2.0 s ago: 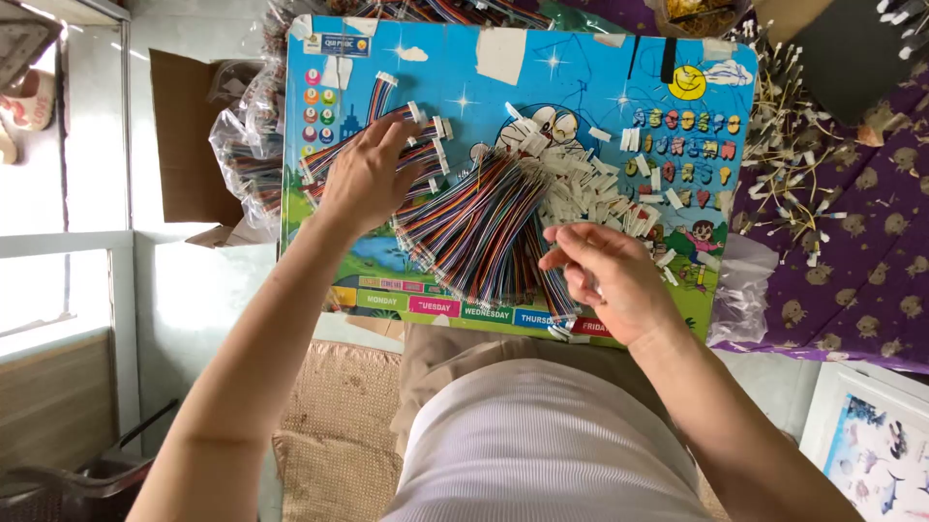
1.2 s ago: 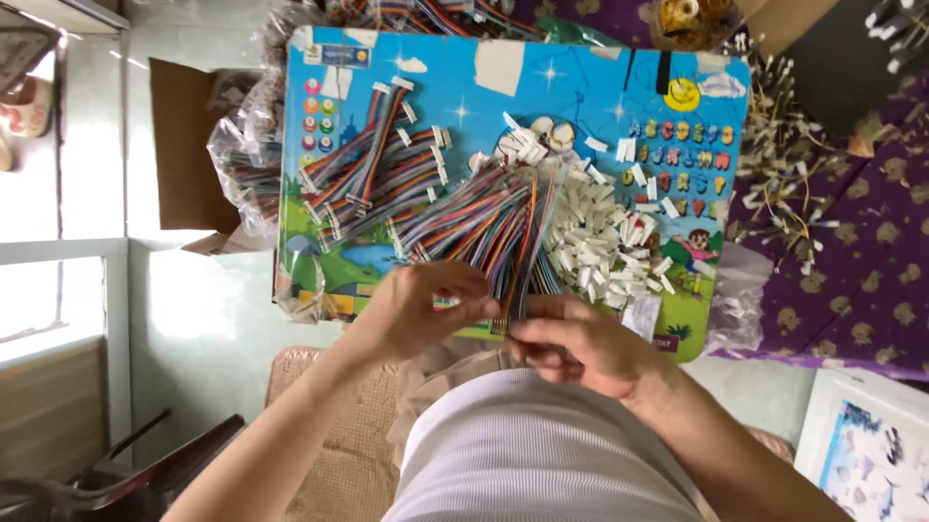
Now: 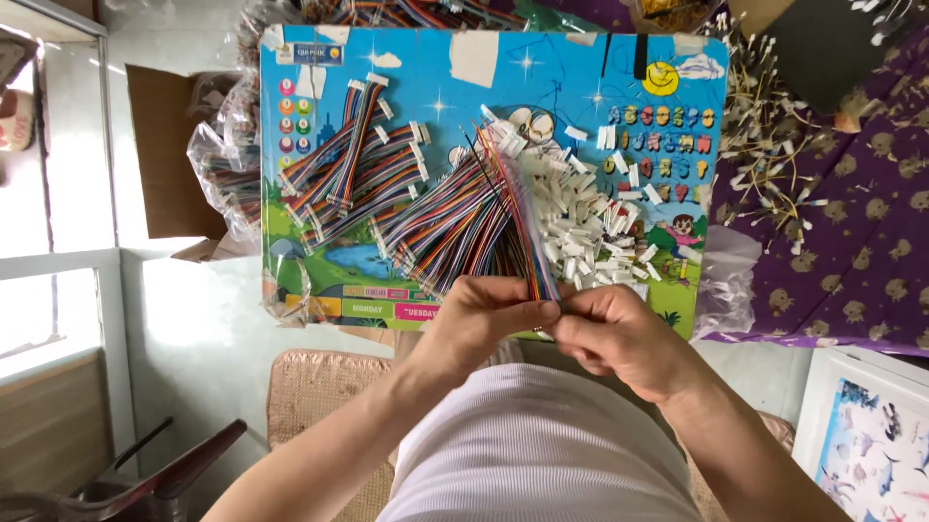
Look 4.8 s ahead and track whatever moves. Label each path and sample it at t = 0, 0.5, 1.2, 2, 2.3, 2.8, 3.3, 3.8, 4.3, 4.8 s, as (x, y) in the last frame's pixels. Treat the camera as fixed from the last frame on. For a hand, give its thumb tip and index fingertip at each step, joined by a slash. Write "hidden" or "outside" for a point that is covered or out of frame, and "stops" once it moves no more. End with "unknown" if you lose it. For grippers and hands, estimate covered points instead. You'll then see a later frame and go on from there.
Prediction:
multicolored ribbon cable: (523, 225) (513, 230) (517, 311) (496, 313) (463, 303) (458, 315) (451, 322) (449, 318) stops
left hand: (556, 311)/(537, 330) (549, 261)/(533, 288) (576, 276)/(553, 304) (558, 267)/(557, 282) (536, 264)/(545, 274) (545, 314)/(550, 317) (528, 323)/(531, 321) (525, 321)/(529, 319) stops
right hand: (549, 328)/(551, 347) (533, 327)/(563, 358) (574, 242)/(556, 259) (568, 234)/(555, 231) (567, 268)/(554, 211) (553, 303)/(535, 287) (561, 305)/(541, 283) (559, 307)/(539, 289) (554, 307)/(535, 287) (549, 302)/(537, 287)

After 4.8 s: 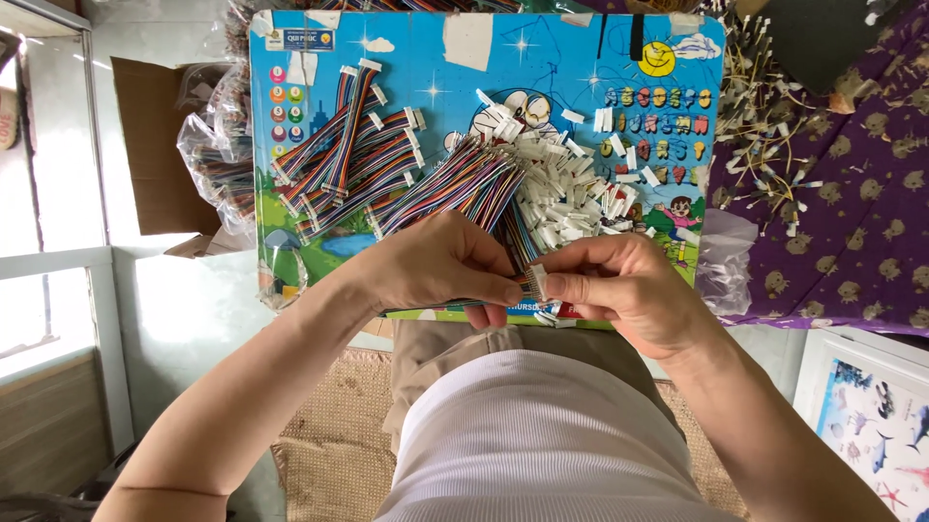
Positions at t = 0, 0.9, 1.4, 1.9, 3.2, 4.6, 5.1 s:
multicolored ribbon cable: (444, 297) (434, 280) (426, 276) (419, 270) (326, 91) stops
multicolored ribbon cable: hidden hidden hidden hidden (479, 218) (487, 299) (485, 299)
small white plastic connector: (539, 281) (530, 272) (525, 267) (520, 250) (383, 63) stops
left hand: (520, 301)/(522, 301) (516, 272)/(515, 299) (507, 269)/(498, 295) (509, 260)/(493, 280) (413, 243)/(422, 239) (546, 263)/(526, 292) (546, 256)/(537, 276)
right hand: (547, 286)/(534, 271) (525, 280)/(523, 272) (524, 277)/(517, 267) (523, 259)/(521, 244) (476, 245)/(450, 264) (534, 207)/(515, 218) (536, 213)/(522, 214)

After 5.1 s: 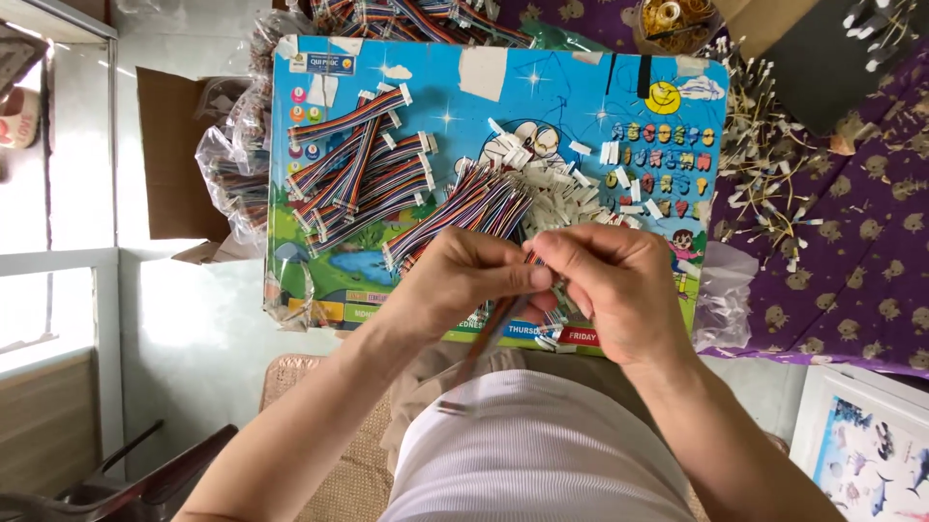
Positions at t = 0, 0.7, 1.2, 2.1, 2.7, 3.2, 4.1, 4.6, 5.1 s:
multicolored ribbon cable: (493, 322) (469, 306) (466, 314) (469, 332) (455, 322) (455, 318) (443, 298) (426, 295) (431, 288)
small white plastic connector: hidden hidden (533, 276) (537, 297) (547, 302) (543, 300) (531, 295) (527, 294) (531, 288)
left hand: (555, 283)/(545, 302) (526, 263)/(530, 276) (532, 316)/(535, 325) (543, 337)/(547, 339) (532, 324)/(534, 325) (530, 323)/(528, 322) (521, 301)/(519, 316) (510, 296)/(503, 316) (509, 295)/(492, 306)
right hand: (547, 241)/(533, 241) (559, 270)/(550, 235) (545, 275)/(528, 257) (551, 309)/(536, 298) (558, 305)/(541, 292) (553, 307)/(537, 291) (526, 301)/(524, 293) (524, 299)/(522, 287) (534, 295)/(530, 277)

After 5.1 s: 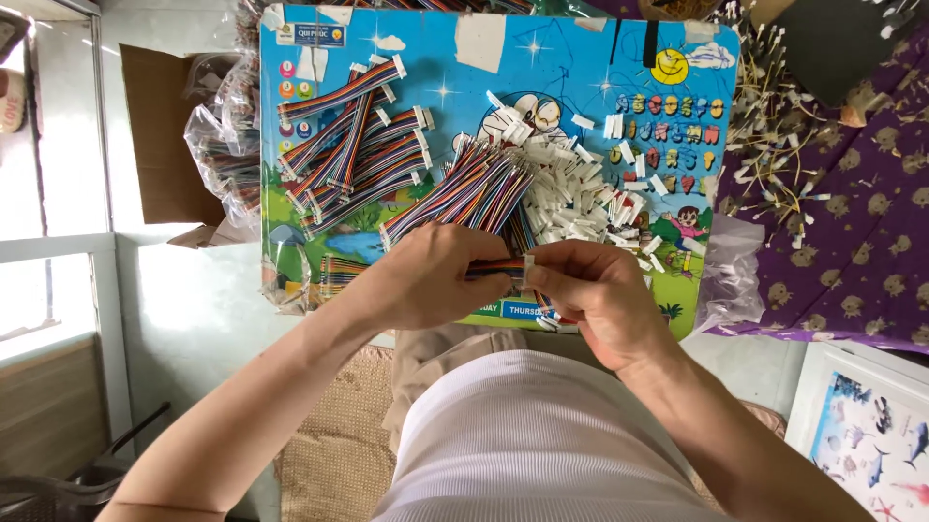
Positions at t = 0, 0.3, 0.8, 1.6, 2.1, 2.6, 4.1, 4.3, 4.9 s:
multicolored ribbon cable: (424, 273) (422, 279) (417, 279) (355, 174) stops
multicolored ribbon cable: hidden hidden hidden hidden (484, 214) (536, 232) (506, 291) (505, 294) (489, 298)
small white plastic connector: (528, 270) (521, 270) (512, 265) (408, 142) stops
left hand: (506, 278)/(489, 289) (498, 278)/(488, 298) (500, 282)/(481, 296) (388, 251)/(392, 235) (466, 277)/(457, 267) (486, 233)/(536, 256) (561, 247)/(554, 275) (562, 249)/(553, 279) (554, 253)/(550, 266)
right hand: (531, 277)/(528, 258) (522, 278)/(519, 260) (512, 274)/(511, 258) (530, 230)/(516, 231) (488, 270)/(486, 296) (554, 275)/(560, 303) (562, 236)/(541, 238) (574, 238)/(543, 219) (564, 219)/(549, 213)

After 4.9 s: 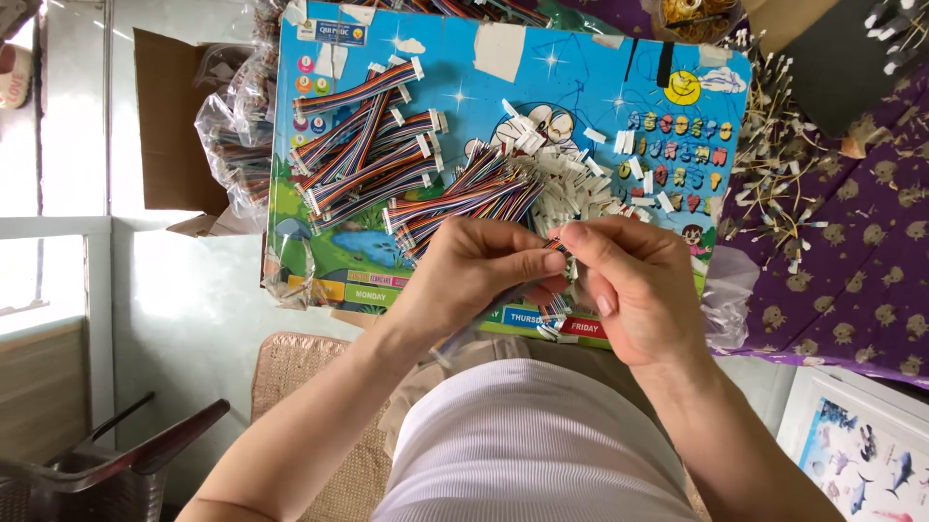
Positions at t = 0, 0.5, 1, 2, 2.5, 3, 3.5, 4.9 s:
multicolored ribbon cable: (496, 304) (466, 302) (469, 308) (465, 304) (465, 304) (457, 298) (453, 282) (442, 279)
small white plastic connector: hidden (560, 251) (560, 262) (558, 287) (555, 287) (551, 293) (550, 273) (534, 277)
left hand: (564, 264)/(559, 276) (531, 294)/(537, 300) (545, 311)/(545, 318) (541, 306)/(545, 303) (539, 307)/(545, 306) (537, 305)/(537, 306) (542, 283)/(537, 298) (519, 277)/(508, 301)
right hand: (575, 231)/(560, 225) (572, 264)/(552, 219) (556, 302)/(538, 269) (578, 293)/(559, 270) (573, 295)/(556, 270) (556, 300)/(547, 285) (554, 282)/(554, 269) (537, 279)/(534, 269)

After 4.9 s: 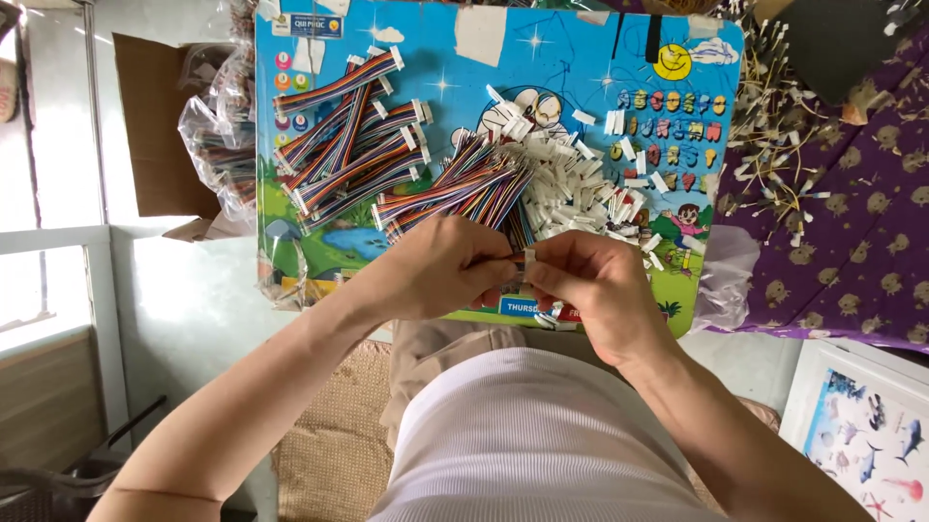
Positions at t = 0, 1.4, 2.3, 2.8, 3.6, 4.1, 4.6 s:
multicolored ribbon cable: (433, 273) (443, 248) (362, 186) stops
multicolored ribbon cable: hidden hidden (453, 188) (437, 191) (486, 160) (470, 148) (461, 185)
small white plastic connector: (528, 264) (529, 249) (424, 151) (424, 151) (424, 151) (424, 151) hidden
left hand: (510, 266)/(500, 291) (516, 263)/(503, 262) (413, 210)/(419, 199) (391, 214)/(392, 212) (496, 215)/(480, 211) (514, 219)/(521, 228) (431, 111)/(451, 117)
right hand: (529, 267)/(525, 257) (537, 253)/(529, 245) (576, 167)/(583, 143) (584, 159)/(580, 169) (533, 212)/(515, 225) (501, 246)/(495, 246) (520, 281)/(519, 297)

